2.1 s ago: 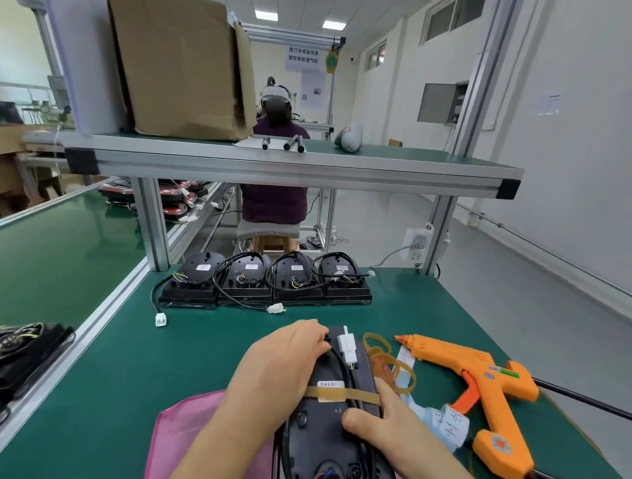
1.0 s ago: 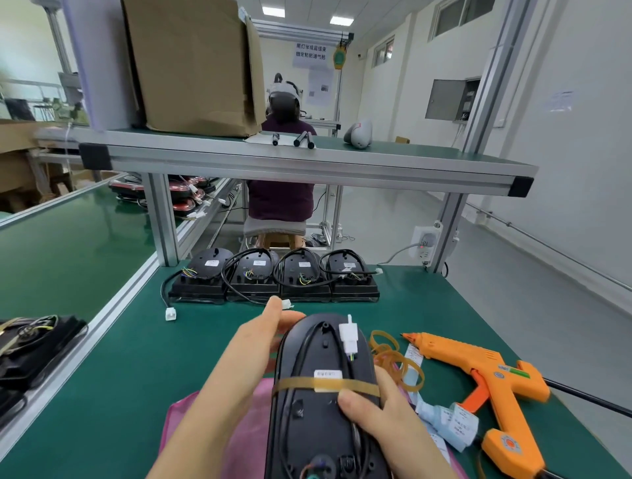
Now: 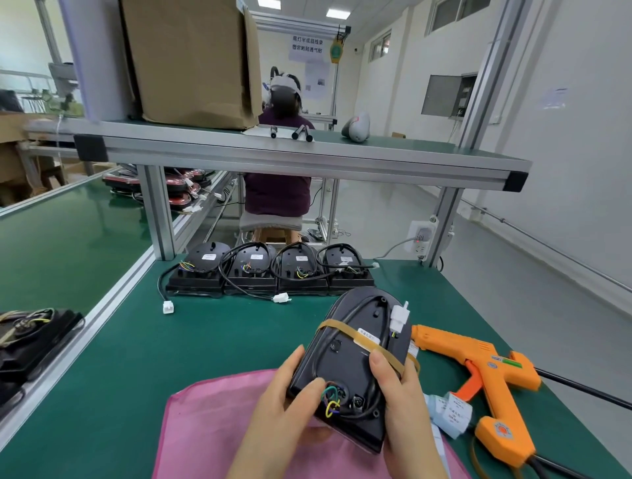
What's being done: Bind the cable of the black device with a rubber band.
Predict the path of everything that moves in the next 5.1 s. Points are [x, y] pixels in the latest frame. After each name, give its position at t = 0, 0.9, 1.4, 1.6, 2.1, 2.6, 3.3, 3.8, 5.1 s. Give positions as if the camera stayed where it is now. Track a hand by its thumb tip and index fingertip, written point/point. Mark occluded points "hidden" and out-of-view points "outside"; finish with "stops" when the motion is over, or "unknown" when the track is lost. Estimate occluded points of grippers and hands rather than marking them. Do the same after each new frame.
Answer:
black device with banded cable: [354, 365] [368, 356] [339, 352] [338, 413] [356, 429] [367, 428] [318, 444] [306, 455] [334, 375]
tan rubber band: hidden hidden hidden hidden hidden [349, 340] [314, 345] [304, 352] [327, 309]
left hand: [325, 383]/[311, 347] [364, 394]/[292, 348] [291, 355]/[278, 323] [304, 373]/[316, 331] [336, 347]/[339, 363] [343, 369]/[339, 372] [307, 341]/[309, 343] [302, 352]/[298, 352] [306, 305]/[289, 302]
right hand: [366, 357]/[374, 339] [374, 354]/[398, 339] [431, 344]/[408, 332] [400, 333]/[397, 340] [368, 407]/[352, 383] [371, 410]/[354, 380] [316, 404]/[295, 368] [300, 409]/[281, 389] [338, 330]/[332, 333]

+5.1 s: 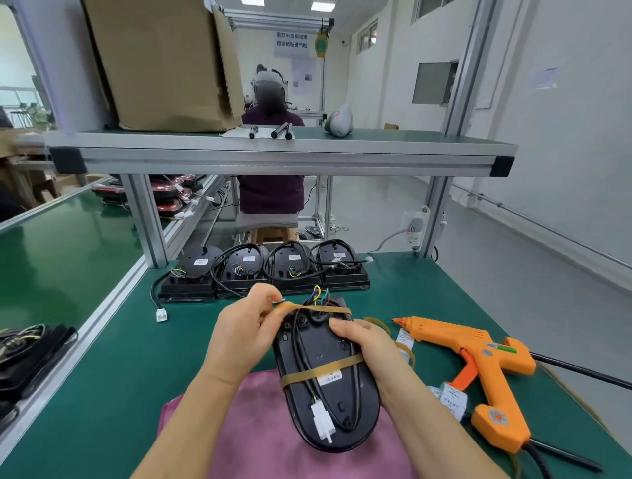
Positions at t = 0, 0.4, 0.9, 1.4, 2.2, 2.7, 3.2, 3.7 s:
black device with banded cable: [326, 373] [319, 368] [315, 367] [328, 366] [311, 363] [307, 363] [308, 364] [302, 358]
tan rubber band: [314, 308] [306, 307] [303, 308] [329, 325] [309, 325] [304, 323] [306, 323] [299, 321]
left hand: [293, 305]/[276, 304] [276, 307]/[256, 317] [253, 297]/[254, 312] [315, 344]/[297, 350] [296, 333]/[275, 306] [292, 326]/[263, 298] [293, 329]/[271, 301] [275, 341]/[265, 304]
right hand: [327, 329]/[323, 331] [322, 324]/[329, 326] [321, 327]/[328, 327] [332, 321]/[339, 325] [324, 313]/[338, 298] [335, 308]/[344, 285] [345, 314]/[334, 296] [315, 333]/[321, 307]

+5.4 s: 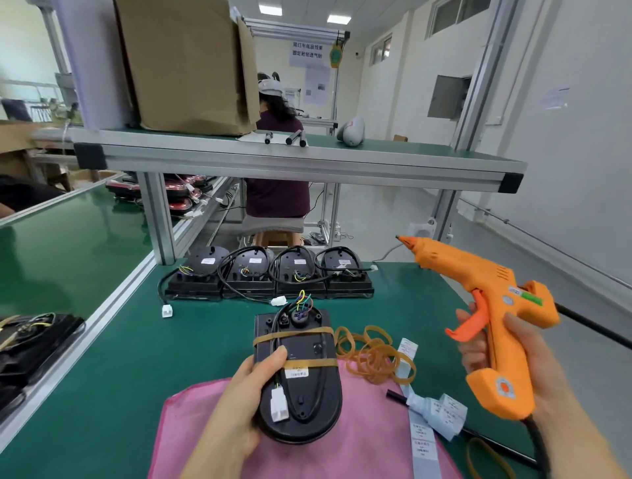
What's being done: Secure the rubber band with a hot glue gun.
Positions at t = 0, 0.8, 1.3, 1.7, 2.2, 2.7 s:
black device with banded cable: [298, 373] [293, 351] [294, 352] [290, 352] stops
tan rubber band: [294, 333] [275, 319] stops
orange hot glue gun: [496, 301] [387, 327] [384, 329] [386, 332] [390, 328] [387, 337]
left hand: [291, 359]/[286, 355] [288, 334]/[282, 336] [288, 335]/[283, 336] [284, 335]/[280, 336] stops
right hand: [421, 278]/[420, 246] [376, 370]/[369, 342] [374, 375]/[368, 348] [380, 379]/[372, 349] [376, 370]/[375, 346] [375, 382]/[372, 358]

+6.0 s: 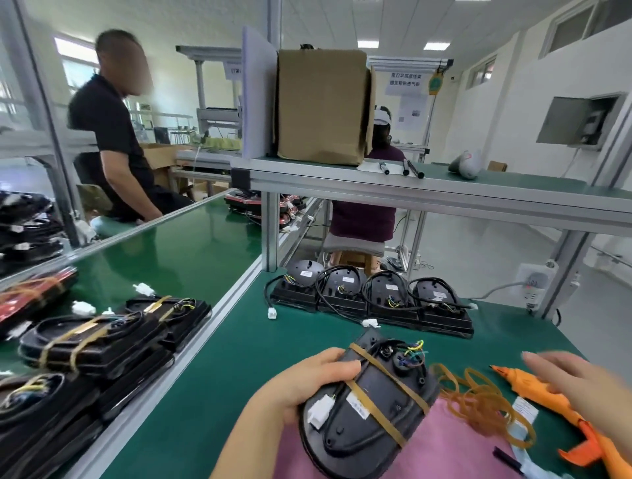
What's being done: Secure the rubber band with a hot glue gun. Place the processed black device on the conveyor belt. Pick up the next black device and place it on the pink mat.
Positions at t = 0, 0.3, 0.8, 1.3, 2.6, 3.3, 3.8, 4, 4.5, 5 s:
black device with banded cable: [367, 407] [354, 422] [274, 308] [168, 287] [190, 291] stops
tan rubber band: [389, 375] [375, 410] [280, 309] [174, 282] [162, 298] stops
black device with loose cable: [440, 307] [440, 307] [440, 307] [440, 307] [440, 307] [440, 307] [441, 307] [450, 317] [450, 352] [394, 425]
left hand: [362, 371]/[362, 365] [358, 403]/[363, 387] [257, 337]/[294, 343] [185, 300]/[195, 302] [260, 320]/[276, 319] [391, 365]/[396, 378] [389, 365]/[392, 376] [390, 367]/[392, 379] [418, 334]/[427, 359] [379, 411]/[381, 396]
right hand: [522, 359]/[521, 369] [371, 385]/[360, 378] [303, 290]/[293, 305] [206, 271]/[211, 260] [285, 307]/[280, 297] [439, 319]/[452, 304] [453, 309]/[457, 310] [470, 308]/[469, 312] [482, 333]/[478, 336] [446, 431]/[410, 448]

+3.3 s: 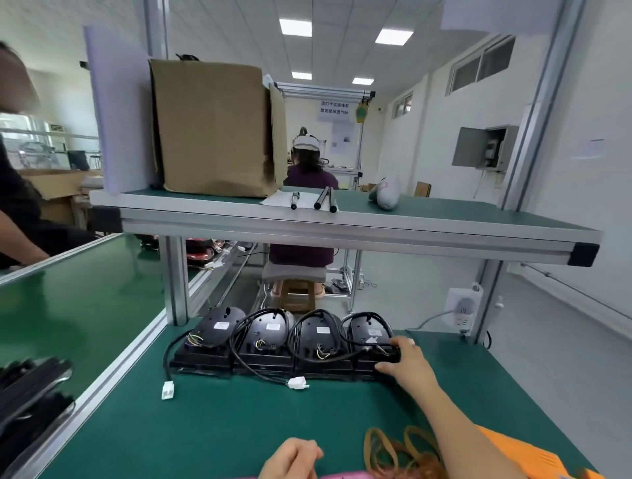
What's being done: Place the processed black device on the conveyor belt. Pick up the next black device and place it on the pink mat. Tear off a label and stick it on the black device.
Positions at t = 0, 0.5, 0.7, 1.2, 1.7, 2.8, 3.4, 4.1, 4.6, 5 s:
black device with loose cable: [373, 346] [376, 352] [385, 365] [383, 428] outside outside stops
left hand: [317, 450]/[322, 472] [315, 449]/[319, 466] [315, 453]/[319, 470] [341, 413]/[357, 441] outside outside outside outside outside outside
right hand: [375, 365]/[388, 344] [388, 352]/[393, 352] [405, 351]/[405, 355] [416, 397]/[413, 400] outside outside outside outside outside outside

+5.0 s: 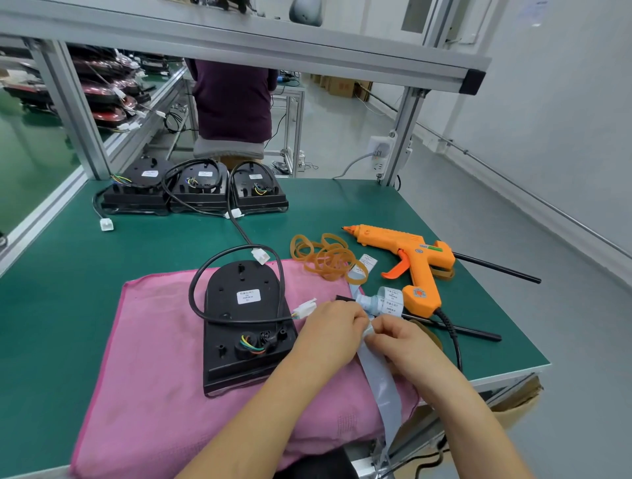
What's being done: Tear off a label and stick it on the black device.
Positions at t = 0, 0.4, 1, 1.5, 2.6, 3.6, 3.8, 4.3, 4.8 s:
pale blue label strip: [375, 365] [375, 369] [379, 371] [390, 372] [355, 277] stops
small white label: [368, 331] [368, 333] [375, 332] [376, 338] [318, 314] [250, 291] stops
left hand: [357, 314]/[361, 325] [355, 318]/[366, 320] [376, 328]/[371, 322] [370, 328]/[369, 331] [305, 311]/[303, 324] [245, 282]/[232, 292] [245, 283]/[232, 292] [243, 283]/[230, 293] [242, 284]/[226, 293]
right hand: [366, 341]/[365, 344] [367, 339]/[372, 346] [373, 347]/[367, 347] [375, 345]/[371, 348] [315, 321]/[325, 333] [253, 284]/[271, 288] [255, 284]/[272, 288] [251, 282]/[258, 285] [257, 280]/[264, 287]

